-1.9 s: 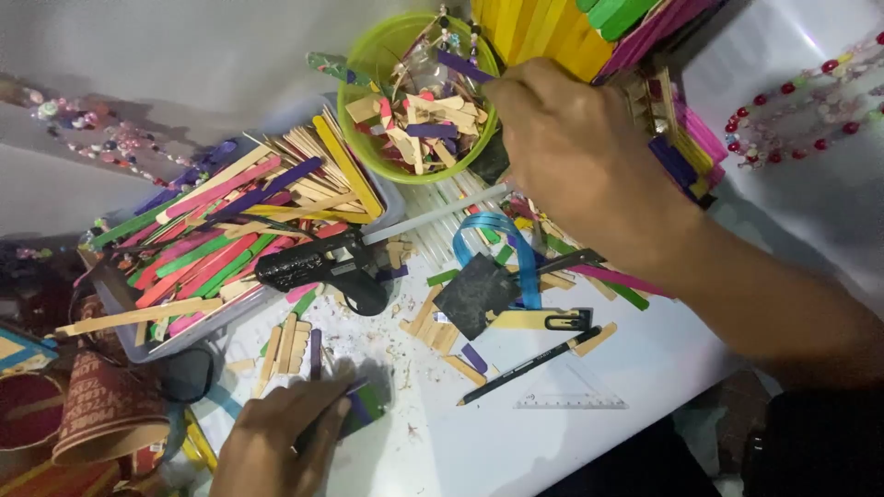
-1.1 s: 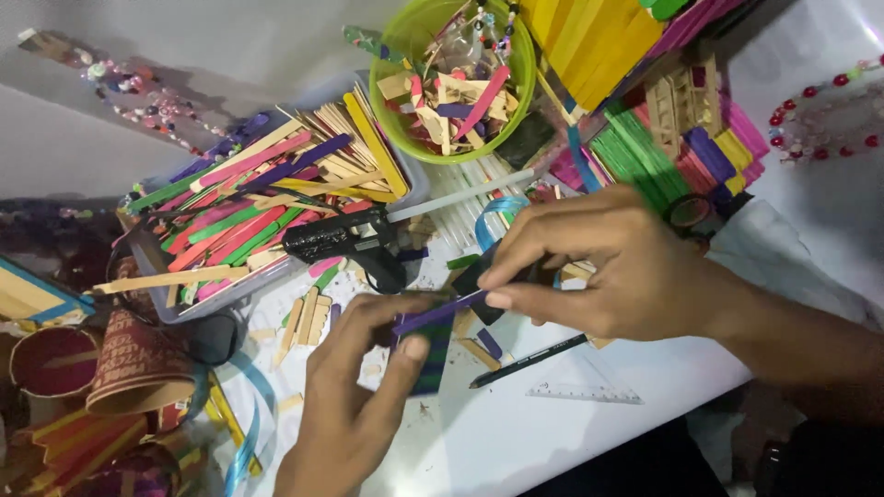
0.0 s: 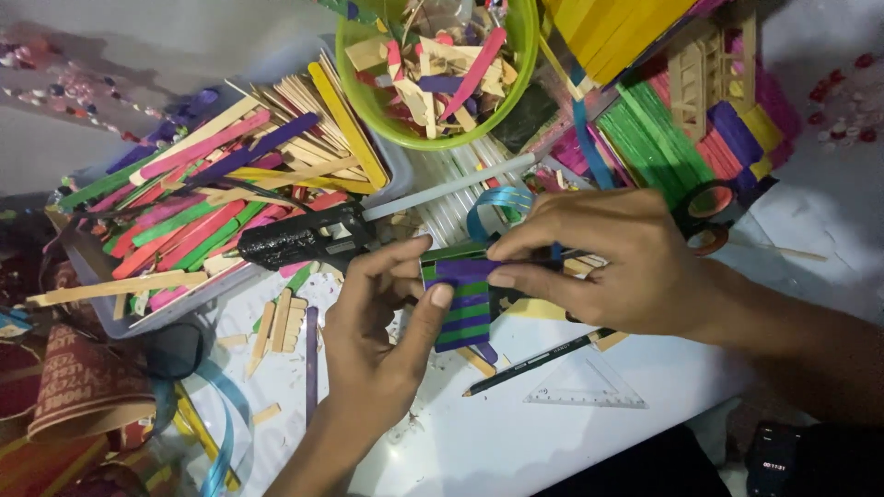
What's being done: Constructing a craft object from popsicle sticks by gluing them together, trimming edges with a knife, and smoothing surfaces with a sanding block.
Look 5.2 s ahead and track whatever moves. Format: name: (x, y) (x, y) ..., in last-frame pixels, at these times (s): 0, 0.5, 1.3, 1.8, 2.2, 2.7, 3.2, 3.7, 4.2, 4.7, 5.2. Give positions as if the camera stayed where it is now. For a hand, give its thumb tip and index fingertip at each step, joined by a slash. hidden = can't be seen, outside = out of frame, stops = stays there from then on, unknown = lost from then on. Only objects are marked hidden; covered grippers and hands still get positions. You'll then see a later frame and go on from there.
green and purple striped popsicle-stick box: (459, 301) (433, 324) (458, 328) (480, 373) (450, 323) (454, 330) (452, 327) (449, 333) (449, 330) (451, 331) (462, 327)
purple popsicle stick: (477, 268) (458, 270) (476, 281) (490, 200) (457, 275) (438, 285) (434, 293) (425, 288) (425, 290) (430, 297) (435, 300)
left hand: (443, 292)/(423, 246) (406, 278)/(409, 261) (449, 295)/(450, 277) (490, 329)/(491, 328) (445, 297)/(428, 280) (447, 292)/(439, 288) (441, 299)/(426, 286) (439, 297)/(410, 282) (446, 295)/(410, 277) (453, 302)/(408, 278) (451, 304)/(433, 288)
right hand: (494, 282)/(495, 249) (495, 300)/(484, 249) (491, 287)/(480, 260) (512, 210)/(511, 201) (500, 303)/(480, 261) (477, 303)/(459, 274) (471, 300)/(470, 288) (476, 306)/(466, 278) (472, 299)/(462, 280) (473, 300)/(468, 289) (470, 295)/(471, 288)

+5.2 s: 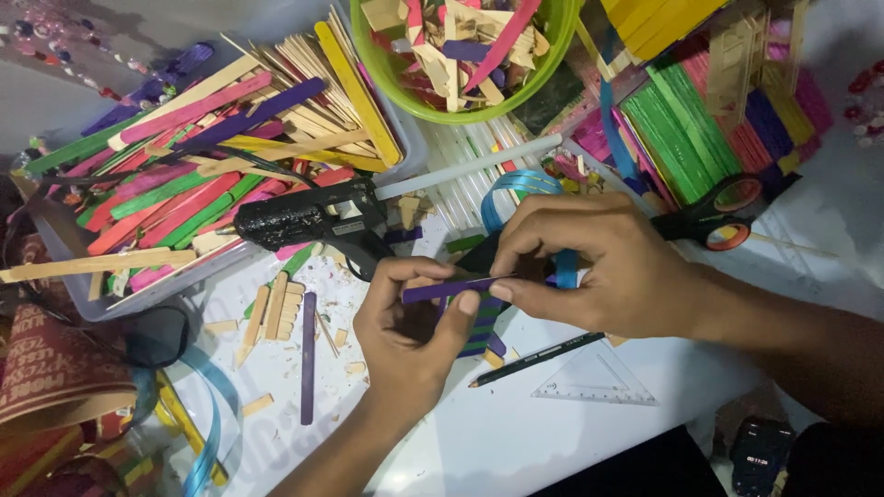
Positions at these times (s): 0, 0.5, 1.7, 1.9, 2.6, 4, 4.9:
green and purple striped popsicle-stick box: (478, 319) (475, 323) (453, 294) (462, 323) (461, 308) (462, 305) (465, 313)
purple popsicle stick: (452, 289) (449, 285) (499, 361) (483, 324) (467, 278) stops
left hand: (467, 294)/(447, 276) (463, 289)/(448, 278) (485, 346)/(479, 355) (484, 343)/(454, 324) (454, 295)/(433, 274) (470, 300)/(446, 281) (455, 293)/(437, 280)
right hand: (492, 285)/(492, 277) (494, 290)/(495, 275) (523, 314)/(521, 304) (518, 298)/(511, 292) (517, 296)/(487, 264) (493, 292)/(494, 278) (495, 296)/(487, 271)

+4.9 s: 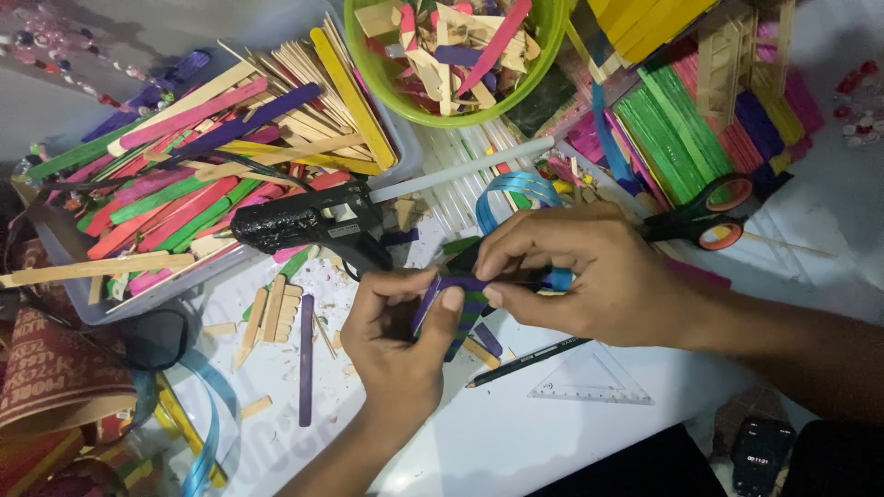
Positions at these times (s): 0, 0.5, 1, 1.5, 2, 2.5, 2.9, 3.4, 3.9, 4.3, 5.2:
green and purple striped popsicle-stick box: (460, 313) (462, 309) (299, 343) outside outside (442, 307) (433, 295) (434, 299) (436, 304) stops
purple popsicle stick: (460, 282) (463, 277) (459, 287) (456, 295) (452, 304) hidden hidden hidden hidden hidden hidden
black hot glue gun: (307, 220) (307, 220) (307, 220) (310, 222) (416, 216) (537, 221) (553, 274) (533, 278) (552, 287) (545, 281) (558, 280)
left hand: (450, 294)/(433, 280) (456, 289)/(439, 274) (237, 341)/(217, 312) outside outside (405, 292)/(415, 265) (396, 283)/(427, 267) (407, 287)/(435, 268) (409, 291)/(435, 275) stops
right hand: (489, 296)/(480, 271) (489, 290)/(481, 261) (483, 286)/(465, 269) (355, 281)/(356, 249) (410, 272)/(411, 218) (508, 235)/(492, 191) (517, 268)/(508, 247) (520, 269)/(505, 248) (525, 264)/(515, 252) (530, 286)/(515, 254) (526, 258)/(520, 250)

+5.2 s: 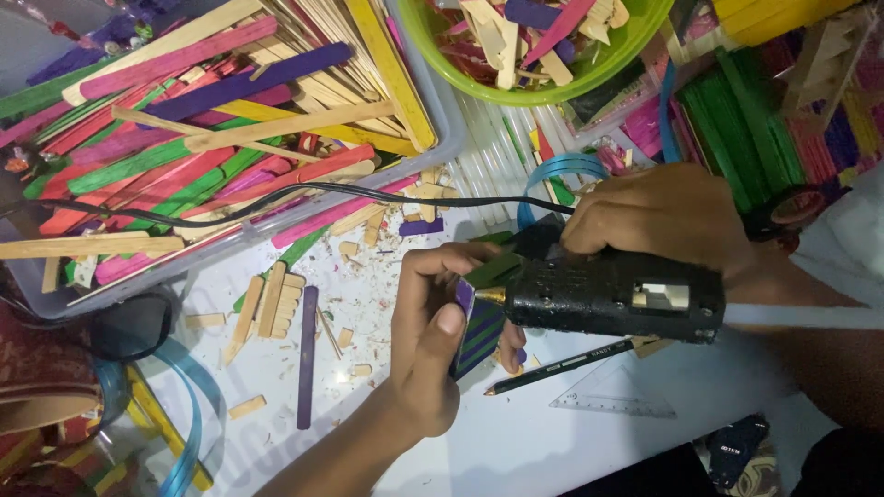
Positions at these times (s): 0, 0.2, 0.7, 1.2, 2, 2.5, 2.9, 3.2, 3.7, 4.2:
black hot glue gun: (612, 295) (612, 295) (613, 294) (615, 296) (614, 288) (613, 286) (610, 283) (609, 282) stops
right hand: (570, 264)/(560, 252) (587, 275)/(566, 255) (581, 282)/(570, 253) (572, 267)/(570, 255) (576, 281)/(573, 251) (597, 301)/(573, 253) (592, 312)/(579, 249) (579, 295)/(578, 247) stops

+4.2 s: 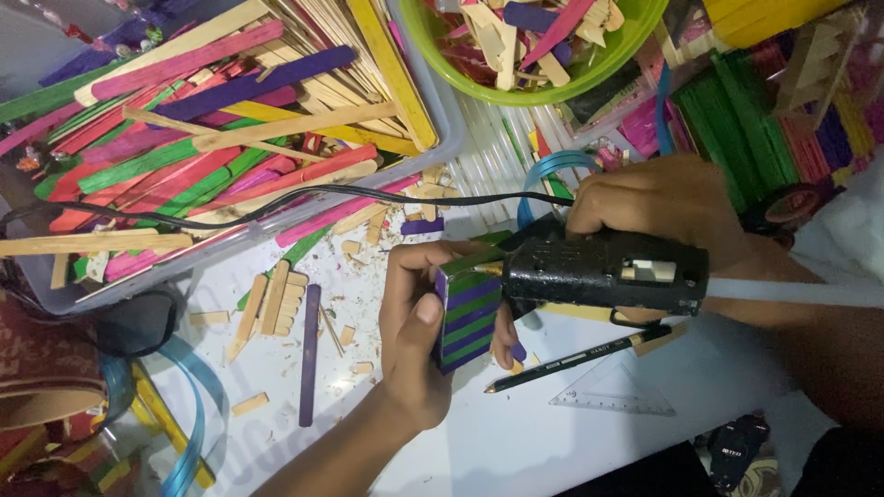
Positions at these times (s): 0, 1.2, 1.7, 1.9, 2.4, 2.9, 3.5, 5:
green and purple striped popsicle-stick box: (467, 312) (460, 312) (455, 311) (455, 311) (452, 312) stops
left hand: (437, 297)/(462, 278) (428, 300)/(454, 277) (421, 303)/(447, 276) (422, 305)/(447, 279) (418, 306)/(440, 277) stops
right hand: (576, 290)/(576, 239) (580, 286)/(577, 235) (586, 291)/(579, 238) (581, 289)/(578, 235) (583, 261)/(579, 233) (582, 258)/(584, 237) (588, 279)/(580, 233) (586, 259)/(578, 238)

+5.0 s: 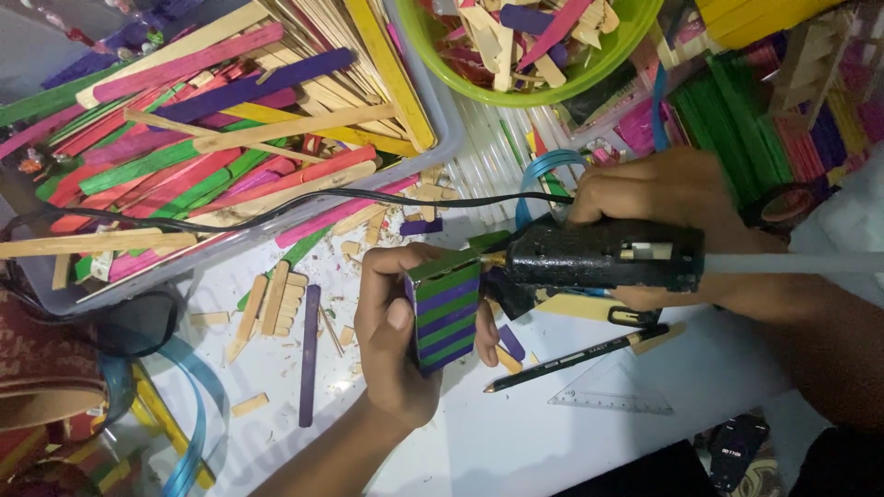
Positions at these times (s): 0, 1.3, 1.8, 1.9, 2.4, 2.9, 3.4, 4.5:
green and purple striped popsicle-stick box: (445, 312) (481, 307) (500, 364) (498, 359) (500, 357) (443, 350) (451, 326) (487, 302)
purple popsicle stick: hidden hidden (479, 294) (479, 294) hidden hidden hidden (519, 271)
black hot glue gun: (604, 255) (631, 150) (439, 210) (406, 201) (369, 188) stops
left hand: (410, 302)/(434, 277) (494, 316)/(495, 272) (549, 390)/(499, 348) (533, 370)/(498, 342) (503, 366)/(506, 339) (401, 389)/(445, 310) (474, 356)/(458, 301) (509, 315)/(488, 248)
right hand: (583, 259)/(575, 237) (583, 202)/(612, 155) (464, 266)/(485, 196) (433, 258)/(451, 188) (410, 245)/(427, 236) (504, 251)/(476, 223) (531, 290)/(532, 264) (551, 306)/(546, 255)

